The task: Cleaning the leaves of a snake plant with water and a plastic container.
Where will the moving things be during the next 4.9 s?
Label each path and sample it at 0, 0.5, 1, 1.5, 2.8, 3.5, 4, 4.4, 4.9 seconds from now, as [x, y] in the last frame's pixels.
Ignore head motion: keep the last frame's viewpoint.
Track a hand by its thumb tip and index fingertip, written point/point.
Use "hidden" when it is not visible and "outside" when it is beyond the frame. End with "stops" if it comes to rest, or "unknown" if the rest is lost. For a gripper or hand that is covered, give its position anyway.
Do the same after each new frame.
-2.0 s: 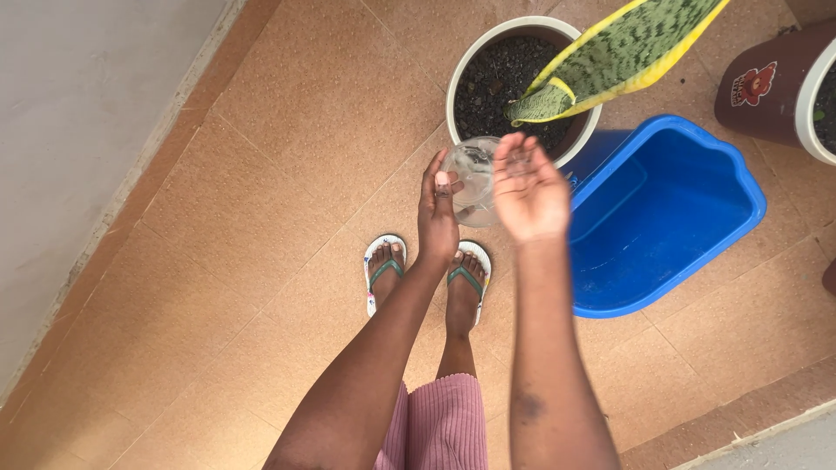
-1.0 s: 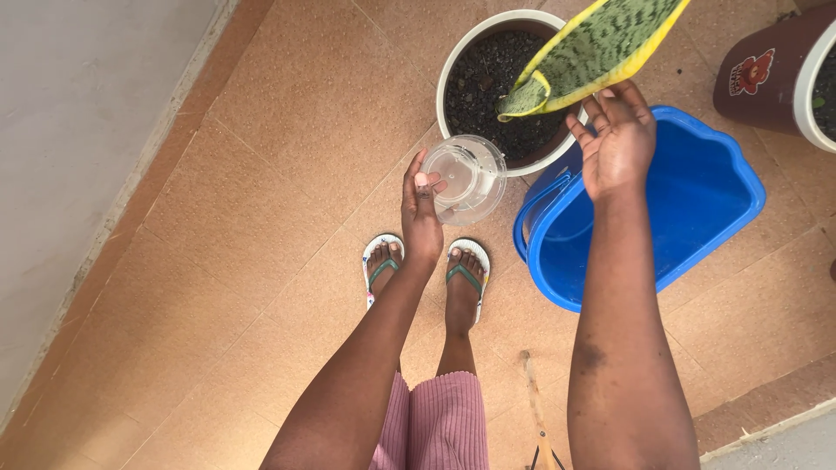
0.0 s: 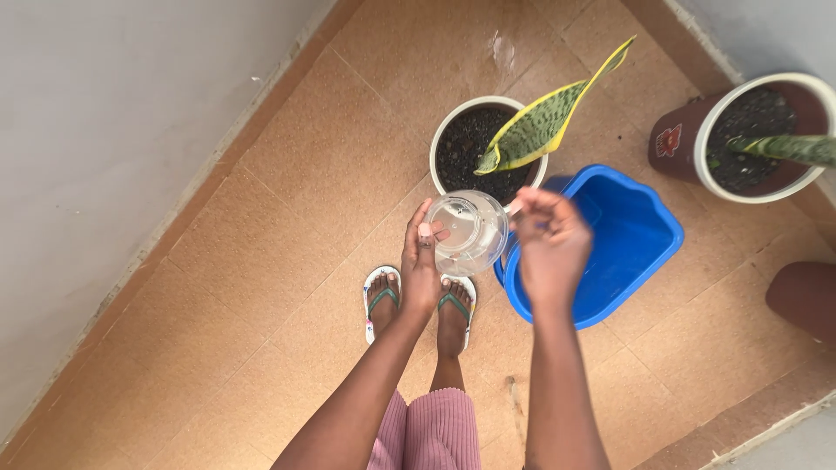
clear plastic container: [466, 232] [460, 243] [448, 267] [454, 278] [435, 259] [458, 250] [471, 251] [478, 255] [475, 244]
left hand: [426, 228]/[427, 204] [419, 244]/[419, 214] [407, 271]/[408, 241] [410, 278]/[416, 247] [398, 256]/[396, 229] [415, 242]/[414, 217] [430, 244]/[428, 214] [437, 245]/[441, 216] [437, 235]/[439, 206]
right hand: [516, 209]/[525, 194] [481, 242]/[489, 229] [487, 242]/[473, 244] [484, 247]/[467, 238] [531, 161]/[516, 151] [504, 196]/[508, 175] [469, 256]/[468, 244] [494, 239]/[479, 229] [501, 218]/[480, 206]

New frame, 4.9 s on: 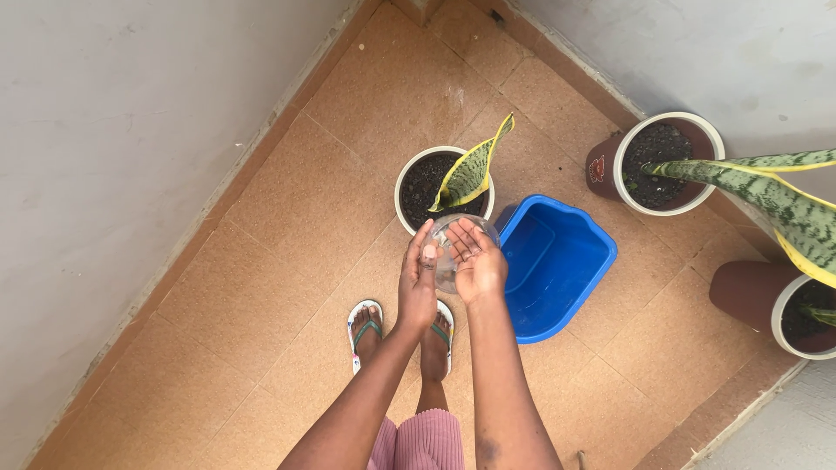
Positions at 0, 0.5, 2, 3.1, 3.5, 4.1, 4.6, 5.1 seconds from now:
clear plastic container: [461, 252] [453, 253] [450, 256] [480, 241] [472, 242] [467, 238] [462, 246] [459, 245]
left hand: [430, 247]/[429, 224] [428, 246]/[426, 225] [421, 248]/[419, 228] [449, 234]/[446, 214] [447, 233]/[444, 212] [439, 232]/[436, 212] [436, 239]/[432, 221] [433, 239]/[429, 220]
right hand: [480, 230]/[462, 222] [497, 192]/[484, 188] [488, 162]/[511, 144] [494, 216]/[480, 216] [509, 174]/[493, 175] [514, 155]/[502, 139] [536, 169]/[543, 159] [514, 149]/[510, 143]

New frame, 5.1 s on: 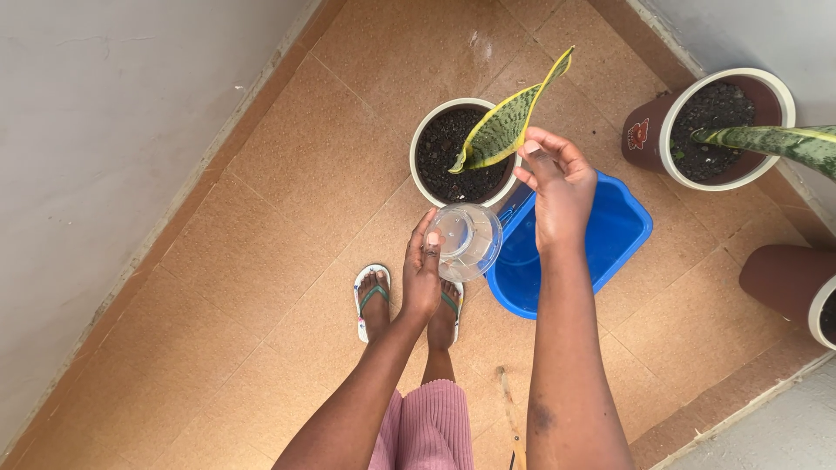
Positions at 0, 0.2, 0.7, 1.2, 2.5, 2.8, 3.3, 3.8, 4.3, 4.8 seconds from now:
clear plastic container: [464, 242] [463, 241] [463, 238] [459, 237] [453, 237] [459, 231] [445, 229] [436, 231] [437, 231] [437, 224]
left hand: [435, 235]/[432, 212] [434, 235]/[432, 212] [433, 233]/[431, 209] [435, 237]/[432, 209] [427, 232]/[426, 208] [428, 228]/[428, 203] [416, 221]/[418, 198] [411, 225]/[410, 202] [410, 226]/[410, 202] [409, 218]/[408, 195]
right hand: [532, 143]/[528, 134] [519, 162]/[519, 161] [468, 222]/[462, 218] [461, 224]/[452, 220] [444, 228]/[435, 233] [459, 218]/[450, 220] [518, 147]/[509, 152] [514, 117]/[496, 115] [495, 114]/[482, 108] [503, 142]/[501, 137]

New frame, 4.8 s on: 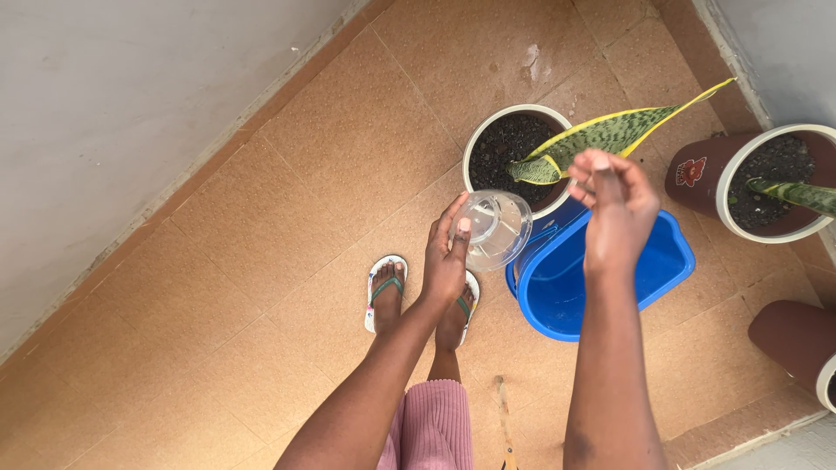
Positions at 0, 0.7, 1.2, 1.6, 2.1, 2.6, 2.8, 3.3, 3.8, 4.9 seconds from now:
clear plastic container: [492, 230] [502, 212] [495, 211] [480, 210] [472, 219] [473, 217] [473, 217] [485, 220] [491, 219] [478, 220]
left hand: [466, 219]/[465, 195] [478, 206]/[476, 179] [465, 208]/[467, 179] [451, 200]/[452, 176] [445, 208]/[444, 184] [446, 206]/[445, 184] [447, 206]/[446, 183] [458, 209]/[459, 183] [469, 212]/[468, 183] [448, 209]/[449, 186]
right hand: [592, 160]/[587, 154] [493, 201]/[484, 218] [495, 202]/[483, 205] [586, 186]/[576, 192] [592, 150]/[571, 135] [583, 134]/[567, 121] [590, 146]/[581, 130] [496, 217]/[494, 213] [480, 209]/[482, 213] [512, 185]/[505, 186]

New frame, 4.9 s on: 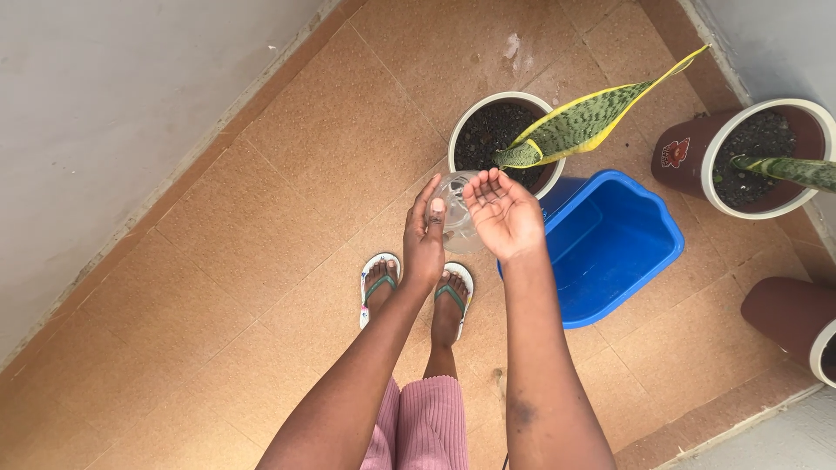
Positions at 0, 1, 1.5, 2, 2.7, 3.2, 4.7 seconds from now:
clear plastic container: [468, 210] [455, 226] [457, 226] [462, 224] [475, 235] [481, 246] [464, 239]
left hand: [437, 200]/[437, 177] [430, 217]/[429, 196] [431, 216]/[430, 194] [433, 211]/[434, 190] [447, 222]/[447, 196] [449, 234]/[449, 204] [431, 227]/[430, 202]
right hand: [501, 173]/[494, 174] [539, 145]/[512, 131] [531, 145]/[513, 132] [507, 159]/[503, 148] [494, 201]/[490, 201] [484, 222]/[485, 218] [619, 129]/[593, 123]

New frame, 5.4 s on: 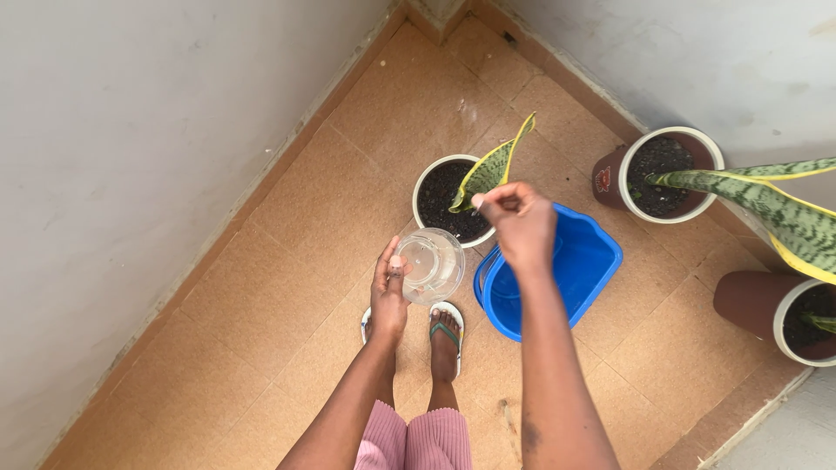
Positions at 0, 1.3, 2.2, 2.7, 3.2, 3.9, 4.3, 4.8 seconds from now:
clear plastic container: [428, 265] [441, 256] [455, 262] [430, 257] [428, 258] [428, 252] stops
left hand: [399, 260]/[396, 240] [411, 246]/[409, 225] [426, 250]/[428, 230] [399, 247]/[398, 231] [399, 248]/[397, 232] [395, 244]/[394, 227] [393, 244]/[391, 228] [395, 238]/[392, 222]
right hand: [477, 198]/[487, 196] [444, 255]/[443, 240] [471, 237]/[457, 234] [516, 185]/[499, 185] [519, 151]/[501, 149] [495, 199]/[501, 181] [481, 190]/[496, 169] [484, 187]/[499, 168]

